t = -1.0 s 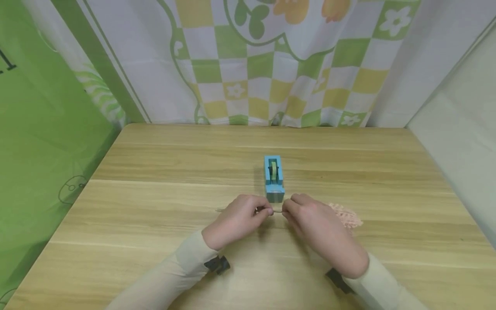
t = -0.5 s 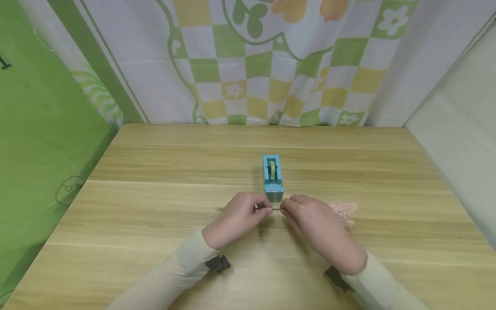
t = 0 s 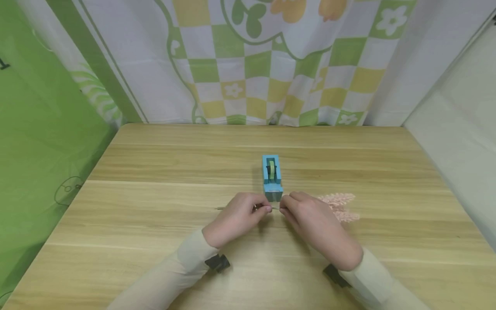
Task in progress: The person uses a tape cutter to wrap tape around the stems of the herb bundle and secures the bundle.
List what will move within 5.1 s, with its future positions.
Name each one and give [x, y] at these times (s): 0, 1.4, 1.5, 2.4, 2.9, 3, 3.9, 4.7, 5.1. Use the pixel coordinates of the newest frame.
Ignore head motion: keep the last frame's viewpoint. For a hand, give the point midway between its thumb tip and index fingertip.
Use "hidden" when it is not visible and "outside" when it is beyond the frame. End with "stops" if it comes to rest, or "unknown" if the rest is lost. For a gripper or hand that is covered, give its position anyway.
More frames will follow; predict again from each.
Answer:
left hand: [274, 211] [275, 210] [276, 209] [273, 183] stops
right hand: [285, 210] [279, 201] stops

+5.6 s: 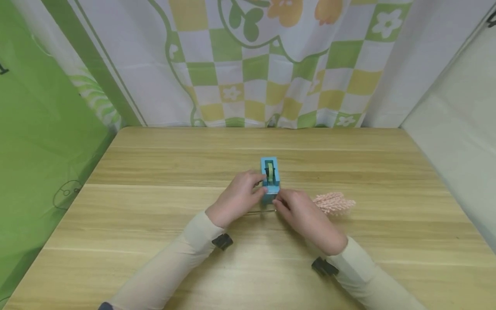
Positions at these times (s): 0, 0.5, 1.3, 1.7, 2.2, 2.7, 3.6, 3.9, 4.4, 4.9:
pink herb bundle with thin stems: [329, 203] [331, 203] [332, 204] [333, 204] [336, 207] [336, 209] [337, 207] [337, 208] [337, 209] [338, 213]
left hand: [271, 182] [275, 196] [274, 208] stops

